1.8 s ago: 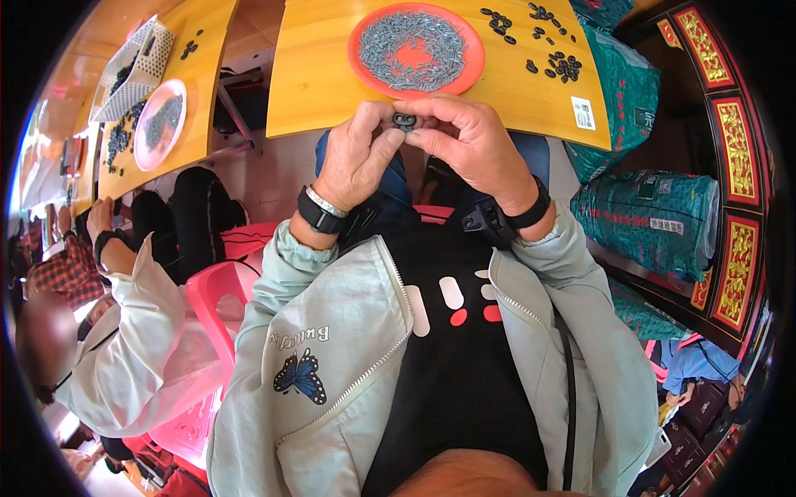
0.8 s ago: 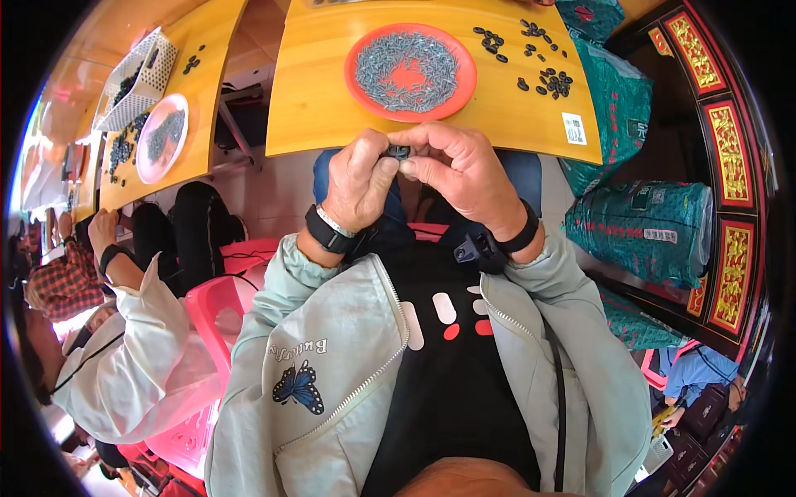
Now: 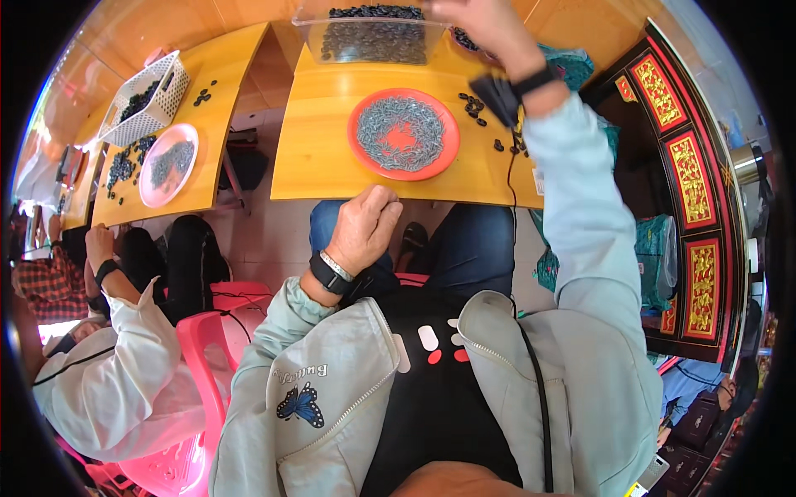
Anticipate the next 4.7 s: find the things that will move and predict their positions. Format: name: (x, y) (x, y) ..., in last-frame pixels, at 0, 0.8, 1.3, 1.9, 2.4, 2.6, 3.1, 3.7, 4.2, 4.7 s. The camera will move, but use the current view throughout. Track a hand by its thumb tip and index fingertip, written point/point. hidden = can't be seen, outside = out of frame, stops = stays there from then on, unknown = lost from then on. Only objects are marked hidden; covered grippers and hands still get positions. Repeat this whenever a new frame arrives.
black oval plastic base: hidden hidden (474, 110) (442, 143) (397, 189) (392, 190) (370, 174) stops
right hand: (443, 13)/(435, 1) (487, 111)/(489, 110) (478, 115)/(477, 111) (437, 144)/(428, 139) (402, 186)/(398, 183) (396, 181)/(391, 178) (417, 129)/(404, 126) (398, 136)/(393, 135) stops

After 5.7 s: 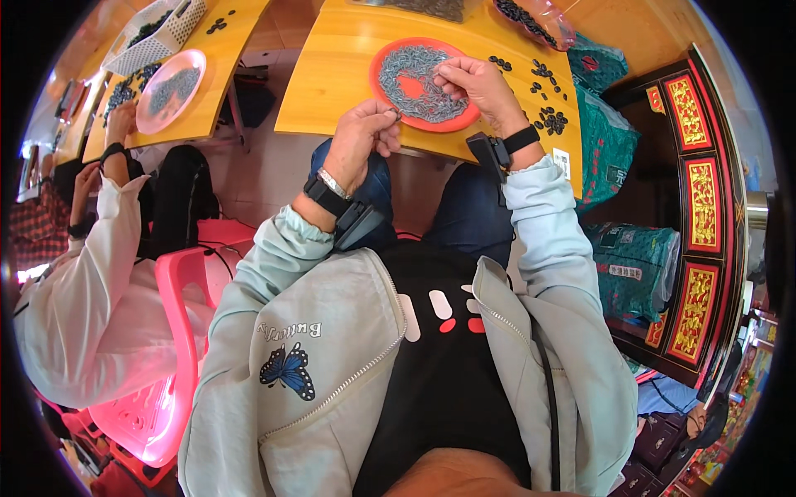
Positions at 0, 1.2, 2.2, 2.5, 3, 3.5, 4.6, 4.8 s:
black oval plastic base: (398, 116) (425, 69) (429, 74) (424, 75) (424, 80) (422, 80) (418, 84) (416, 85)
small metal spring: (435, 71) (443, 62) (438, 66) (431, 70) (429, 76) (425, 77) (419, 82) (417, 82)
left hand: (391, 114)/(394, 120) (420, 68)/(421, 74) (423, 71)/(426, 76) (418, 76)/(422, 79) (420, 83)/(424, 87) (419, 85)/(422, 88) (417, 89)/(421, 96) (413, 88)/(420, 95)
right hand: (441, 69)/(434, 73) (446, 63)/(446, 77) (449, 67)/(443, 65) (445, 72)/(440, 71) (442, 77)/(439, 75) (439, 78)/(437, 77) (431, 84)/(431, 84) (429, 86)/(426, 87)

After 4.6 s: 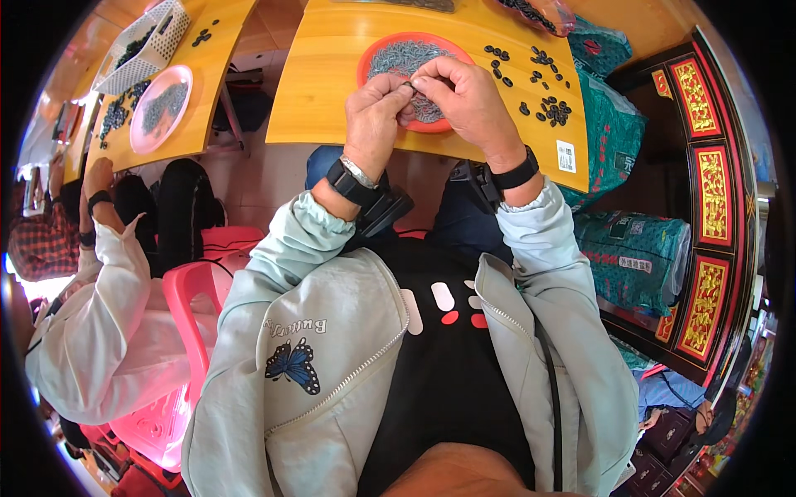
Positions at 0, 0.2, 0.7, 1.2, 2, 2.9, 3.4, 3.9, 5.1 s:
black oval plastic base: (408, 83) (406, 84) (410, 86) (411, 96) (394, 96) (410, 99) stops
black oval plastic cap: (507, 82) (507, 82) (507, 82) (507, 82) hidden (425, 85) (424, 87) (410, 89) (413, 100)
left hand: (407, 89)/(412, 96) (404, 87)/(411, 94) (401, 86)/(406, 91) (406, 98)/(410, 106) (389, 99)/(394, 104) (402, 102)/(406, 109) (403, 106)/(406, 113) (401, 108)/(401, 116) (403, 112)/(401, 108)
right hand: (421, 83)/(422, 82) (419, 84)/(417, 85) (421, 87)/(415, 71) (421, 98)/(418, 82) (505, 81)/(508, 79) (436, 89)/(425, 78) (437, 89)/(430, 84) (423, 89)/(420, 85) (419, 112)/(415, 96)

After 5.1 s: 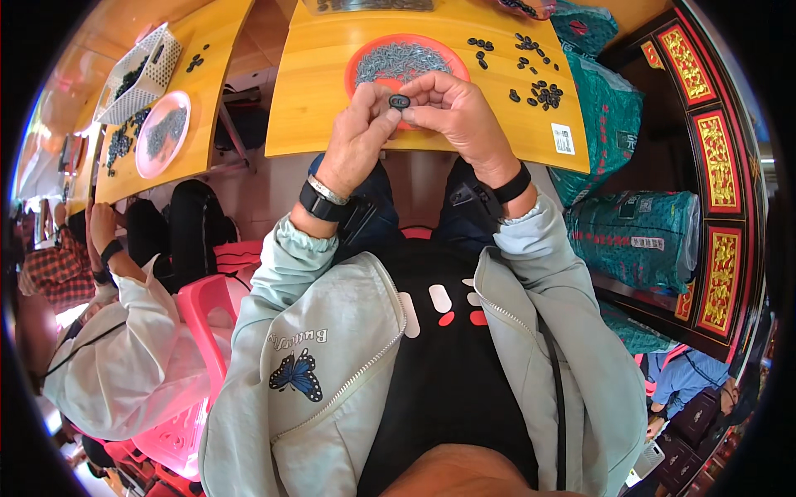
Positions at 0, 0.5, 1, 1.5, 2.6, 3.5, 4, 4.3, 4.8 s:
left hand: (393, 114)/(390, 110) (393, 117)/(386, 102) (398, 121)/(392, 107) (400, 122)/(397, 111) (398, 126)/(393, 126) stops
right hand: (407, 112)/(402, 97) (409, 113)/(397, 100) (415, 113)/(401, 104) (413, 114)/(402, 102) (496, 49)/(497, 43) (483, 45)/(490, 43) (489, 50)/(495, 48) (494, 45)/(493, 45) (487, 35)/(484, 34)

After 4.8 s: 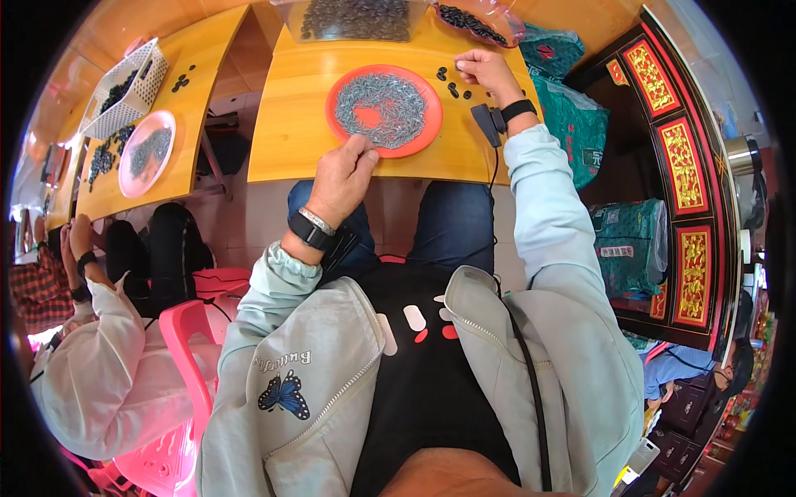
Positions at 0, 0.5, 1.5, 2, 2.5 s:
black oval plastic base: (456, 65) (377, 146) (350, 149) stops
left hand: (374, 154)/(370, 154) (376, 152)/(378, 160) (344, 145)/(349, 150) stops
right hand: (457, 65)/(454, 63) (383, 144)/(379, 143) (390, 123)/(385, 117) (402, 104)/(398, 101) (383, 125)/(382, 125)

